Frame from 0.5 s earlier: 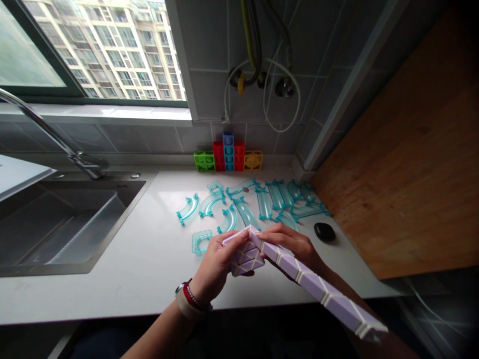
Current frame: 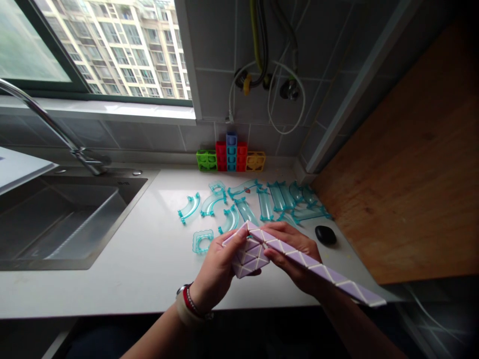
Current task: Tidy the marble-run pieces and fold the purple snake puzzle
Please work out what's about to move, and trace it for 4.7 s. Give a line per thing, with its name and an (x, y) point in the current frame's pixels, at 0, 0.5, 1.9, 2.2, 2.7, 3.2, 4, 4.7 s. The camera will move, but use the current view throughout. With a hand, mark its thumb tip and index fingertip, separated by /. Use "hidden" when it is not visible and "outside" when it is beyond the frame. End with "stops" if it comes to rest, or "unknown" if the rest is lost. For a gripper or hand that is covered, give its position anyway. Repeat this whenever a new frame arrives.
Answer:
purple snake puzzle: (275, 244) (271, 234) (275, 241) (276, 244) (277, 243) (277, 248) (281, 258) (280, 257)
left hand: (249, 229)/(257, 240) (245, 229)/(255, 231) (249, 233)/(259, 241) (251, 235)/(263, 241) (254, 239)/(264, 239) (247, 231)/(260, 245) (256, 242)/(268, 249) (256, 242)/(269, 246)
right hand: (266, 253)/(259, 233) (284, 243)/(267, 225) (272, 244)/(265, 234) (272, 249)/(267, 236) (276, 245)/(271, 242) (275, 267)/(268, 237) (272, 264)/(261, 238) (273, 264)/(263, 239)

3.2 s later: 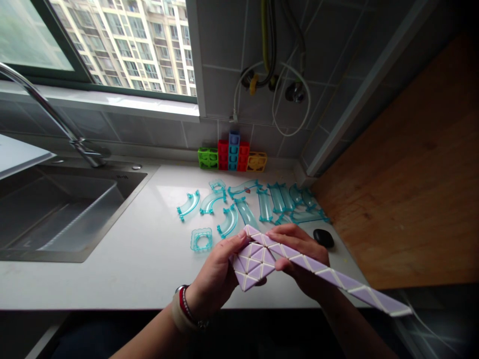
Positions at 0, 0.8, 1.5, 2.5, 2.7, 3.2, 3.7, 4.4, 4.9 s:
purple snake puzzle: (277, 249) (281, 259) (280, 258) (270, 287) (259, 290) (255, 294) (264, 302) (273, 295) (271, 263)
left hand: (247, 231)/(259, 245) (257, 242)/(267, 250) (257, 243)/(269, 247) (256, 254)/(261, 264) (257, 260)/(256, 272) (257, 265)/(260, 273) (264, 289)/(270, 292) (264, 281)/(272, 288) unknown
right hand: (275, 268)/(269, 238) (272, 265)/(262, 238) (273, 265)/(263, 240) (274, 281)/(260, 264) (269, 283)/(257, 268) (268, 288)/(258, 276) (284, 315)/(278, 306) (284, 318)/(275, 286) (274, 284)/(281, 271)

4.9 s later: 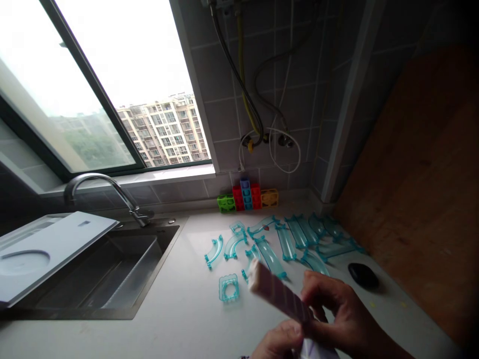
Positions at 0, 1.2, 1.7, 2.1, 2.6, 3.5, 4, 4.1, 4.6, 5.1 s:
purple snake puzzle: (296, 309) (305, 304) (299, 288) (297, 285) (295, 288) (292, 307) (290, 285) (291, 282) (317, 300) (302, 297)
right hand: (300, 334)/(310, 319) (299, 296)/(305, 306) (301, 286)/(306, 300) (293, 287)/(297, 298) (291, 290)/(293, 297) (314, 307)/(298, 307) (291, 288)/(298, 300) (287, 284)/(297, 298) (296, 299)/(292, 275) (309, 302)/(302, 293)

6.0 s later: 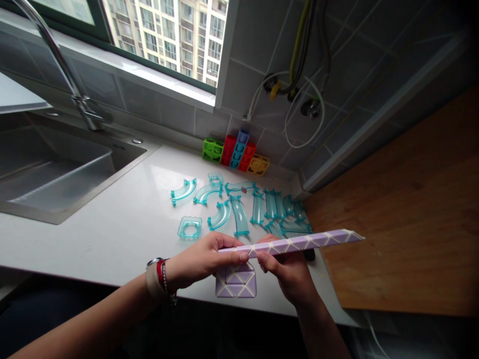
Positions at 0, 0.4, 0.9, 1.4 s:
purple snake puzzle: (263, 248) (266, 251) (269, 249) (273, 254)
left hand: (252, 257)/(252, 266) (253, 260)/(253, 266) (252, 252)/(249, 258) (256, 267)/(249, 266)
right hand: (258, 254)/(261, 259) (259, 256)/(261, 260) (265, 248)/(263, 259) (267, 253)/(270, 268)

